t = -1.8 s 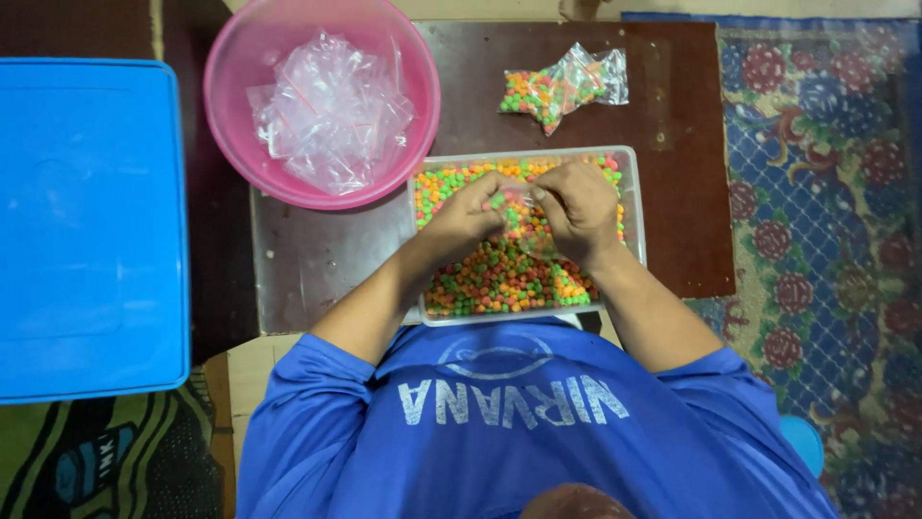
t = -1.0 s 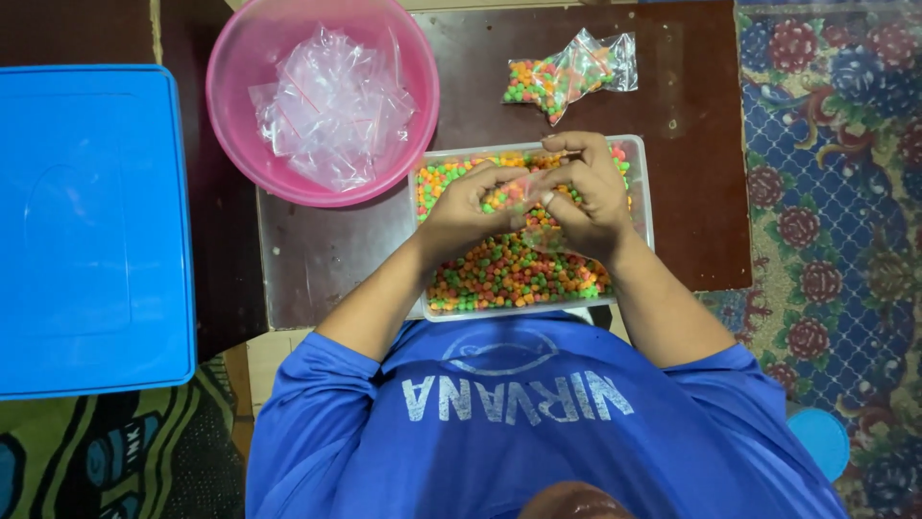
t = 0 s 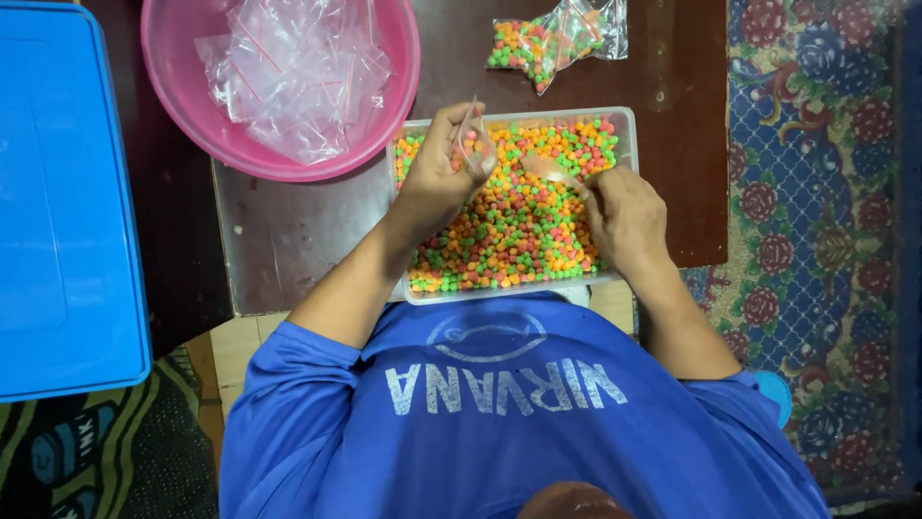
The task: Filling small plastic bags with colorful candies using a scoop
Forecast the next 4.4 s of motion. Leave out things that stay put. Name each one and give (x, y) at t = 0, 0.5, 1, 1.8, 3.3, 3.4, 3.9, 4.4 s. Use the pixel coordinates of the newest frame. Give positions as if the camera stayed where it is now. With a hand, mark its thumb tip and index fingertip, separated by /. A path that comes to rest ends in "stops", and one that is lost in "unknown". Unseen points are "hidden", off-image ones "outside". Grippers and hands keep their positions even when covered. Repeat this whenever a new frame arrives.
small clear zip bag of candies: (470, 147) (473, 149) (487, 161) (471, 174) (474, 178) (472, 177) (452, 159) (470, 172)
clear plastic scoop: (550, 172) (546, 179) (526, 218) (519, 219) (545, 150) (524, 165) (510, 195) (529, 174)
left hand: (489, 162)/(474, 106) (509, 169)/(484, 107) (519, 186)/(494, 127) (506, 195)/(478, 139) (507, 195)/(477, 146) (504, 187)/(476, 143) (484, 167)/(460, 118) (491, 180)/(469, 141)
right hand: (585, 190)/(589, 190) (588, 185)/(580, 176) (553, 213)/(548, 214) (546, 216)/(539, 207) (591, 160)/(580, 153) (567, 166)/(559, 160) (545, 180)/(538, 177) (574, 163)/(564, 161)

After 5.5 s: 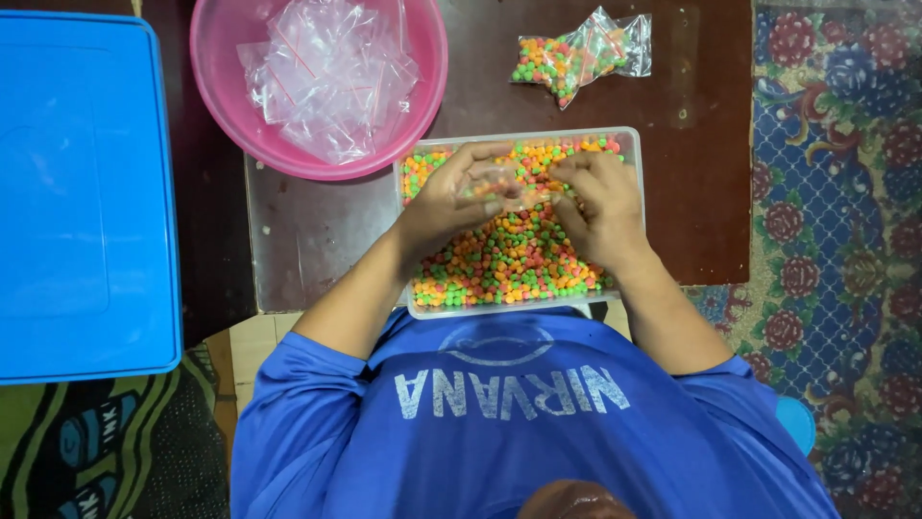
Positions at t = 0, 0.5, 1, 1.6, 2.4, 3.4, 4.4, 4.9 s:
small clear zip bag of candies: (490, 183) (515, 219) (523, 211) (525, 190) (551, 97) (527, 80) (522, 89) (522, 89)
left hand: (504, 209)/(506, 147) (524, 256)/(539, 192) (529, 237)/(529, 204) (520, 216)/(520, 175) (494, 182)/(471, 122) (512, 197)/(512, 168) (510, 200)/(511, 172) (491, 177)/(493, 156)
right hand: (556, 192)/(553, 175) (541, 207)/(537, 208) (554, 204)/(545, 199) (565, 187)/(562, 183) (583, 120)/(578, 114) (551, 95)/(554, 81) (564, 106)/(575, 69) (556, 232)/(565, 222)

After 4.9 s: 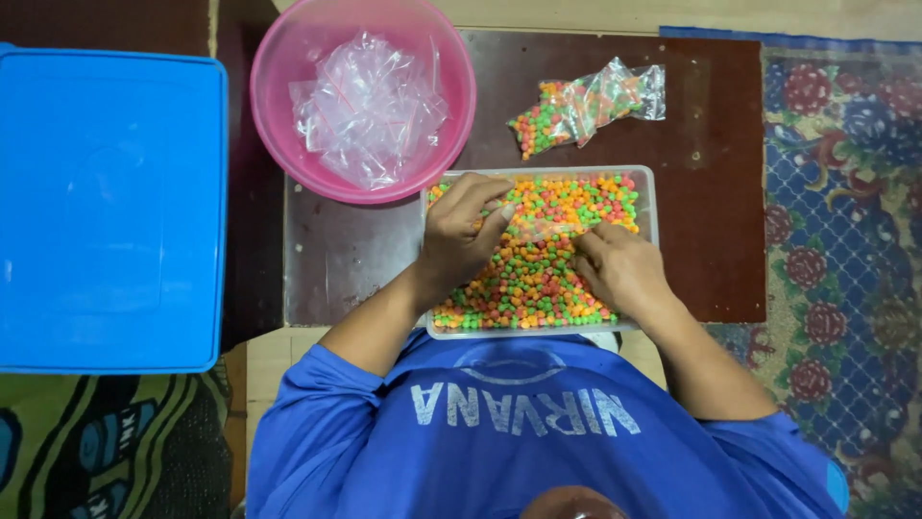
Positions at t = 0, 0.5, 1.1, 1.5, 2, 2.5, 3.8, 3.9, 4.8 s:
small clear zip bag with red seal: hidden hidden (352, 95) (313, 41) (523, 170) (538, 211) (548, 229) (547, 228) (540, 228)
left hand: (513, 203)/(516, 184) (343, 109)/(330, 58) (348, 115)/(355, 111) (324, 84)/(329, 67) (531, 207)/(522, 184) (539, 224)/(524, 191) (563, 247)/(553, 193) (562, 247)/(550, 192) (553, 245)/(536, 199)
right hand: (573, 261)/(582, 252) (572, 243)/(570, 233) (570, 244)/(571, 233) (570, 241)/(571, 233) (559, 208)/(547, 197) (552, 216)/(545, 212) (549, 223)/(549, 218) (546, 226)/(547, 221) (557, 225)/(566, 210)

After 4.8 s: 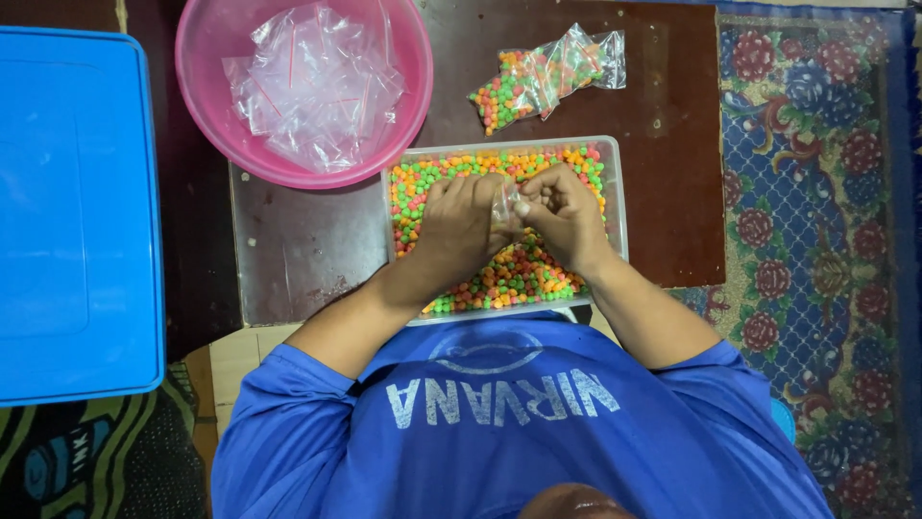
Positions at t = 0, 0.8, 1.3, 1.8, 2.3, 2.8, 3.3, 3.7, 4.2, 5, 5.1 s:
small clear zip bag with red seal: (506, 208) (518, 195) (514, 197) (501, 203) (504, 196) (512, 203) (510, 206) (495, 206) (502, 213) (490, 201) (488, 194)
left hand: (520, 225)/(500, 178) (515, 207)/(509, 214) (518, 208)/(500, 218) (489, 198)/(477, 218) (516, 213)/(491, 182) (525, 228)/(517, 168) (513, 215)/(510, 171) (521, 231)/(519, 180) (510, 242)/(525, 181) (521, 228)/(507, 181) (509, 220)/(492, 170)
right hand: (522, 204)/(530, 187) (505, 203)/(519, 193) (511, 213)/(523, 200) (524, 191)/(512, 191) (525, 199)/(512, 191) (512, 209)/(508, 210) (508, 213)/(498, 202) (506, 229)/(504, 224) (499, 250)/(496, 240) (504, 239)/(490, 203) (527, 220)/(521, 181)

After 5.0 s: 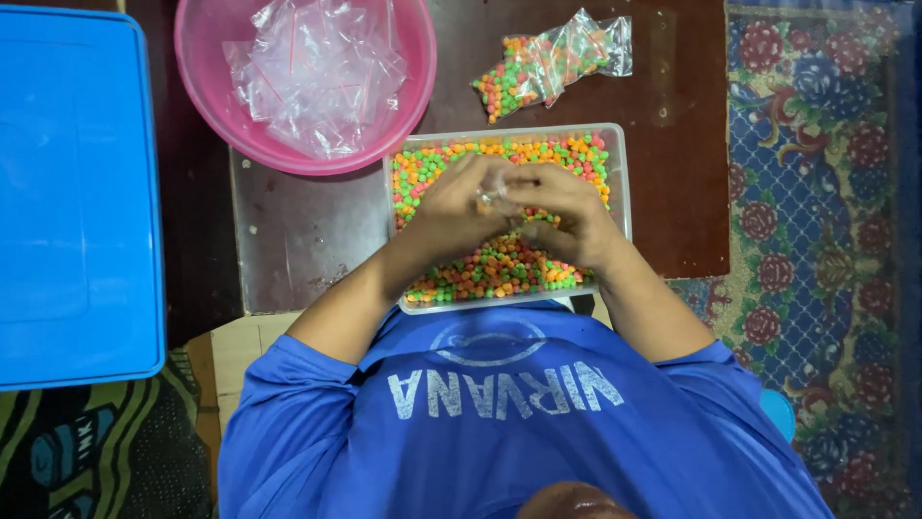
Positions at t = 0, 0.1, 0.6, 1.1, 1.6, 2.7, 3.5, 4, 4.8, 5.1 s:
clear plastic scoop: hidden hidden (524, 189) (513, 199) (509, 217) (545, 159) (539, 156) (514, 209) (529, 189) (564, 251)
small clear zip bag with red seal: (494, 190) (491, 184) (458, 150) (447, 146) (446, 143) (470, 166) (463, 158) (474, 166) stops
left hand: (525, 218)/(511, 170) (512, 210)/(496, 159) (495, 176)/(461, 116) (477, 165)/(451, 114) (478, 161)/(447, 109) (511, 198)/(476, 130) (501, 181)/(455, 134) (514, 193)/(470, 124) (514, 194)/(466, 121) (517, 200)/(478, 130)
right hand: (508, 228)/(494, 192) (532, 209)/(525, 170) (566, 179)/(568, 194) (541, 195)/(550, 198) (535, 224)/(546, 222) (579, 170)/(575, 173) (588, 163)/(576, 165) (548, 201)/(529, 200) (570, 179)/(560, 181) (587, 229)/(584, 239)

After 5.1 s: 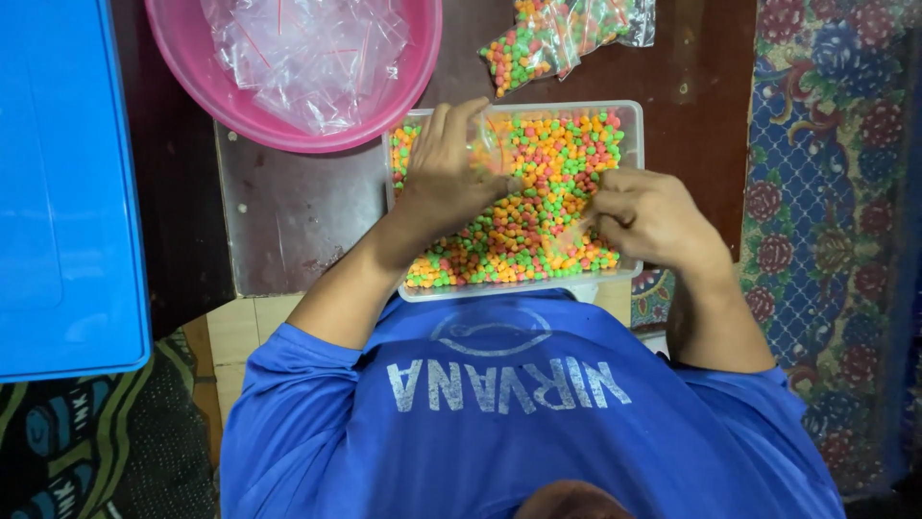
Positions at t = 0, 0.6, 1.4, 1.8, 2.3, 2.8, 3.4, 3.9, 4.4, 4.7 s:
clear plastic scoop: (572, 236) (567, 186) (560, 120) (526, 194) (551, 159) (528, 150) (527, 194) (546, 169) (544, 152) (529, 155)
small clear zip bag with red seal: (487, 146) (465, 126) (478, 141) (477, 138) (474, 136) (498, 153) (484, 146) (478, 141) (499, 158) (496, 163)
left hand: (526, 183)/(486, 102) (505, 157)/(452, 80) (513, 172)/(476, 99) (512, 171)/(476, 96) (510, 156)/(471, 97) (511, 176)/(498, 123) (519, 177)/(482, 106) (516, 170)/(475, 104) (529, 184)/(499, 127) (522, 190)/(503, 130)
right hand: (598, 214)/(594, 225) (523, 149)/(505, 143) (596, 122)/(587, 124) (549, 170)/(540, 181) (577, 144)/(563, 142) (567, 149)/(555, 146) (548, 177)/(548, 176) (570, 155)/(559, 159) (581, 139)/(565, 135) (571, 150)/(559, 148)

